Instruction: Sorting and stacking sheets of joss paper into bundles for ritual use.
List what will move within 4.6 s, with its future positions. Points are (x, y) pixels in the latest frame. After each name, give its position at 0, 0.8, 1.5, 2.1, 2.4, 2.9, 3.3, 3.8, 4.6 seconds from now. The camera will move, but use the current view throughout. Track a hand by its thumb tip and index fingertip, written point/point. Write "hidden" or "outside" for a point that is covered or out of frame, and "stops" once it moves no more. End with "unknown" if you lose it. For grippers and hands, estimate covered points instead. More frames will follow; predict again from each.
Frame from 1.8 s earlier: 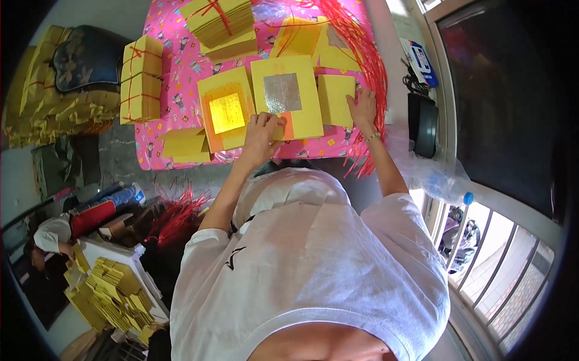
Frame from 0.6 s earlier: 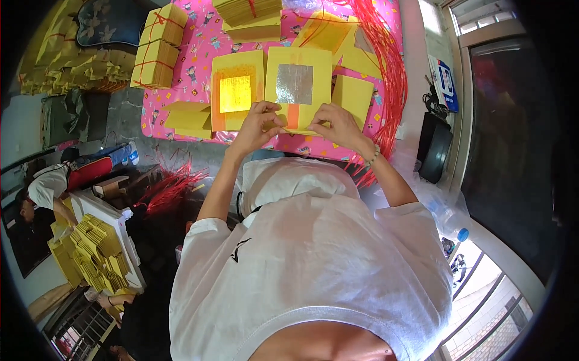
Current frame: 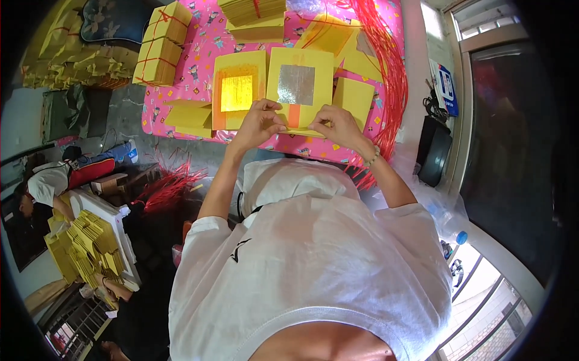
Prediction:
sheaf of yellow silver-foil joss paper: (299, 90) (300, 87) (305, 94) (303, 92) (300, 96) (303, 92) (307, 91) stops
left hand: (282, 130)/(281, 125) (289, 132)/(289, 113) (288, 108)/(292, 97) (296, 109)/(276, 72) (297, 109)/(284, 77) (298, 101)/(291, 84) (298, 99)/(297, 88) (300, 98)/(298, 85) (306, 90)/(301, 77)
right hand: (313, 127)/(319, 127) (312, 122)/(318, 122) (314, 109)/(335, 63) (304, 114)/(310, 82) (303, 116)/(304, 91) (304, 106)/(307, 89) (305, 106)/(309, 87) (306, 103)/(312, 86) (311, 83)/(319, 71)

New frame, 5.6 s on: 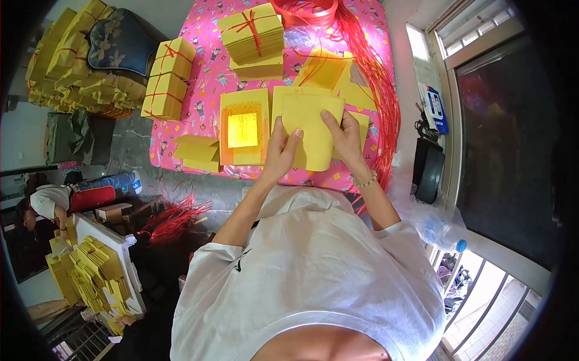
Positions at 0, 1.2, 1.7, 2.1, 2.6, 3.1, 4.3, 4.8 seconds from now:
sheaf of yellow silver-foil joss paper: (310, 131) (307, 123) (304, 118) (303, 117) (304, 126) (306, 126) (355, 136) (353, 136)
left hand: (301, 131)/(297, 115) (295, 125)/(293, 110) (289, 120)/(286, 107) (286, 122)/(280, 106) (290, 135)/(286, 120) (291, 136)/(288, 119) (294, 137)/(295, 130) (292, 136)/(294, 131)
right hand: (324, 113)/(320, 110) (316, 130)/(316, 138) (316, 137)/(314, 137) (317, 145)/(320, 146) (327, 140)/(333, 112) (327, 143)/(327, 118) (357, 140)/(359, 141) (356, 141)/(361, 141)

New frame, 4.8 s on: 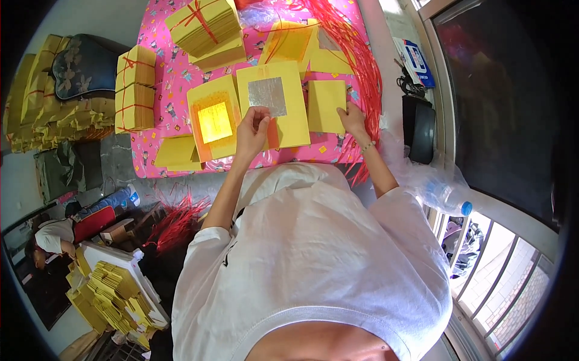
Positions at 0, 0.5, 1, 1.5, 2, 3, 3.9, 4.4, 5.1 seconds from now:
sheaf of yellow silver-foil joss paper: (327, 106) (312, 100) stops
sheaf of yellow silver-foil joss paper: (272, 103) (272, 103) (272, 103) (273, 104) (273, 102) (282, 95) (289, 101) (290, 101) (294, 102)
left hand: (267, 117)/(268, 112) (270, 139)/(265, 126) (269, 151)/(267, 137) (270, 142)/(266, 140) (270, 140)/(264, 141) (276, 122)/(277, 109) (275, 97)/(274, 84) (280, 103)/(276, 84) (281, 100)/(280, 86)
right hand: (338, 109)/(344, 108) (341, 107)/(352, 97) (297, 148)/(297, 134) (296, 139)/(300, 136) (296, 137)/(301, 135) (289, 122)/(291, 89) (292, 94)/(292, 83) (290, 103)/(299, 79) (299, 93)/(297, 86)

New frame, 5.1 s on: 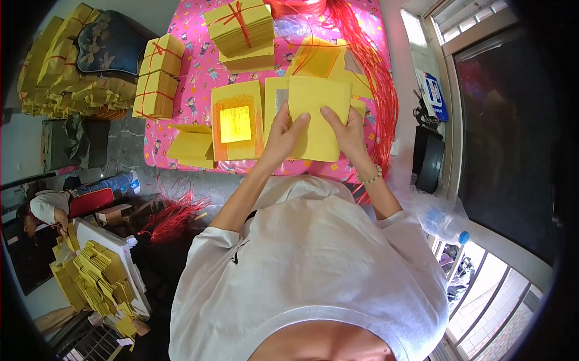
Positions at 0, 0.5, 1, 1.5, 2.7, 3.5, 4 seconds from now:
sheaf of yellow silver-foil joss paper: (318, 117) (316, 118) (315, 117) (316, 124) (321, 122) (339, 130) (350, 125)
left hand: (308, 113)/(307, 100) (307, 109)/(309, 101) (310, 116)/(305, 98) (309, 120)/(304, 100) (310, 113)/(307, 98) (327, 120)/(322, 104) (333, 128)/(331, 110)
right hand: (324, 109)/(323, 102) (322, 104)/(317, 102) (329, 106)/(323, 101) (340, 99)/(335, 103) (330, 131)/(322, 131) (354, 134)/(348, 134) (360, 116)/(360, 117)

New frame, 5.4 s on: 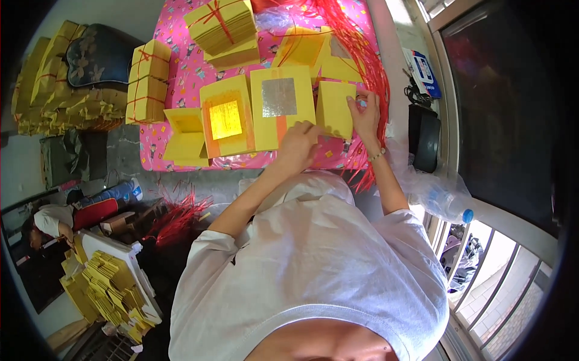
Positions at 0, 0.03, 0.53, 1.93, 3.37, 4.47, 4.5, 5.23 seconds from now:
sheaf of yellow silver-foil joss paper: (283, 106) (283, 106) (283, 106) (280, 101) (295, 104) (304, 103) (304, 103) (304, 109)
left hand: (316, 147)/(321, 131) (311, 147)/(315, 131) (275, 149)/(277, 133) (277, 135)/(280, 123) (284, 93)/(286, 86) (291, 100)/(290, 88) stops
right hand: (351, 97)/(363, 93) (346, 100)/(357, 94) (308, 148)/(307, 134) (306, 129)/(311, 118) (300, 101)/(301, 87) (312, 98)/(309, 89) (312, 98)/(309, 90) (328, 81)/(319, 78)

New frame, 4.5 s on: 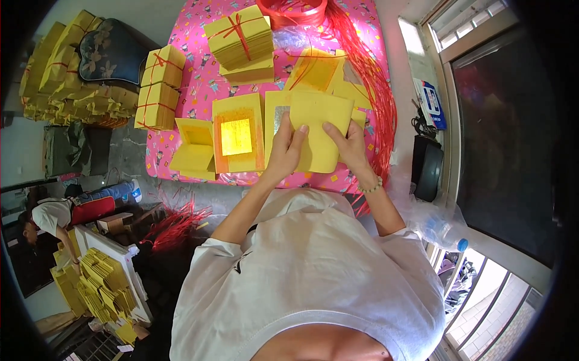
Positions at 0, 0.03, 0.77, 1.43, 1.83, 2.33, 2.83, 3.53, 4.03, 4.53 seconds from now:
sheaf of yellow silver-foil joss paper: (318, 131) (318, 131) (317, 137) (311, 134) (314, 126) (316, 122) (331, 145) (346, 134) stops
left hand: (305, 126)/(304, 113) (305, 127)/(304, 114) (302, 128)/(304, 112) (300, 121)/(303, 109) (303, 112)/(307, 107) (304, 109)/(307, 102) (317, 132)/(318, 120) (326, 125)/(325, 115) (339, 156)/(347, 145) (342, 162)/(342, 155)
right hand: (325, 126)/(322, 116) (325, 126)/(322, 117) (343, 111)/(334, 107) (328, 133)/(322, 138) (329, 133)/(323, 140) (329, 141)/(324, 146) (359, 124)/(350, 128) (360, 126)/(359, 127) (356, 127)/(358, 131) (356, 130)/(365, 127)

